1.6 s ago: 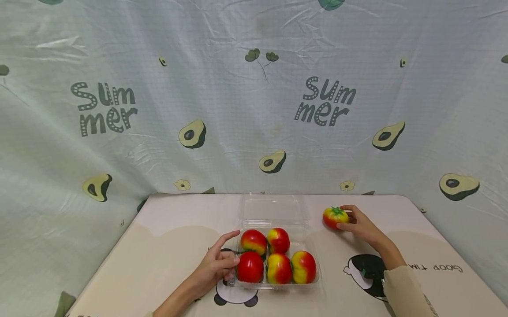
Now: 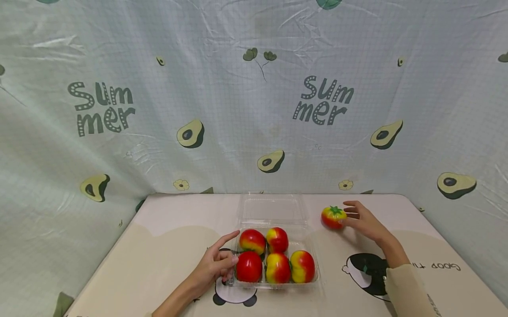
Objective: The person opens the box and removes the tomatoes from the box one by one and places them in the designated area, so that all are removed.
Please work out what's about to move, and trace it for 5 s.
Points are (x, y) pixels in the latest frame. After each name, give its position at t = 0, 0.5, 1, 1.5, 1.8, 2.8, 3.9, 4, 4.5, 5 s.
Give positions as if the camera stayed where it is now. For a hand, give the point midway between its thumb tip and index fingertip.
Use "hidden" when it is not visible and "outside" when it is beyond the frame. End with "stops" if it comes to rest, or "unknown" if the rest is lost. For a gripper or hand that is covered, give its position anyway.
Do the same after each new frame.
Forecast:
right hand: (338, 211) (335, 201) (321, 204) (302, 216) (292, 228) (288, 260) (291, 268) (291, 268) (292, 266) (294, 261)

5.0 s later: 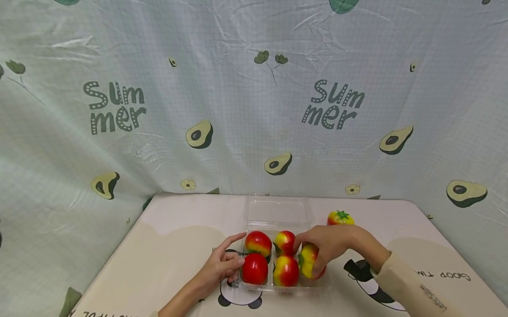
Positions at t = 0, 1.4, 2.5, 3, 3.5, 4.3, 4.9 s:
red and yellow tomato: (312, 262) (322, 242) (332, 229) (336, 224) (338, 221) stops
right hand: (300, 265) (312, 244) (324, 227) (328, 223) (331, 220) (334, 216) (334, 216)

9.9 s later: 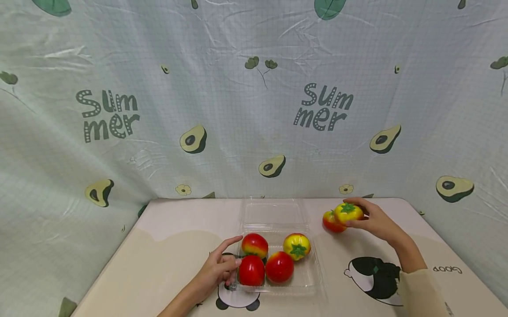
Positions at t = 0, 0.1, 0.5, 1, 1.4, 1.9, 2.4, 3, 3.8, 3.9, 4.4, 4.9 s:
red and yellow tomato: (348, 214) (350, 214) (356, 213) (362, 211) (362, 214) (362, 217) (360, 219) stops
right hand: (341, 212) (342, 211) (348, 209) (354, 208) (356, 210) (356, 214) (355, 217) (357, 218) (357, 219) (357, 219) (358, 218) (358, 210)

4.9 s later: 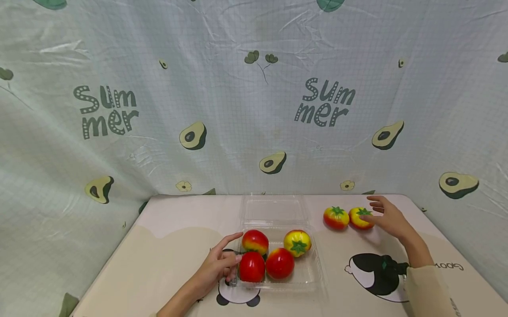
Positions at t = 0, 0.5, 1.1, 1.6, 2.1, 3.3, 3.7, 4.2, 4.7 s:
right hand: (359, 207) (353, 200) (343, 200) (338, 202) (336, 203) (319, 210) (316, 213) (309, 217) (302, 226)

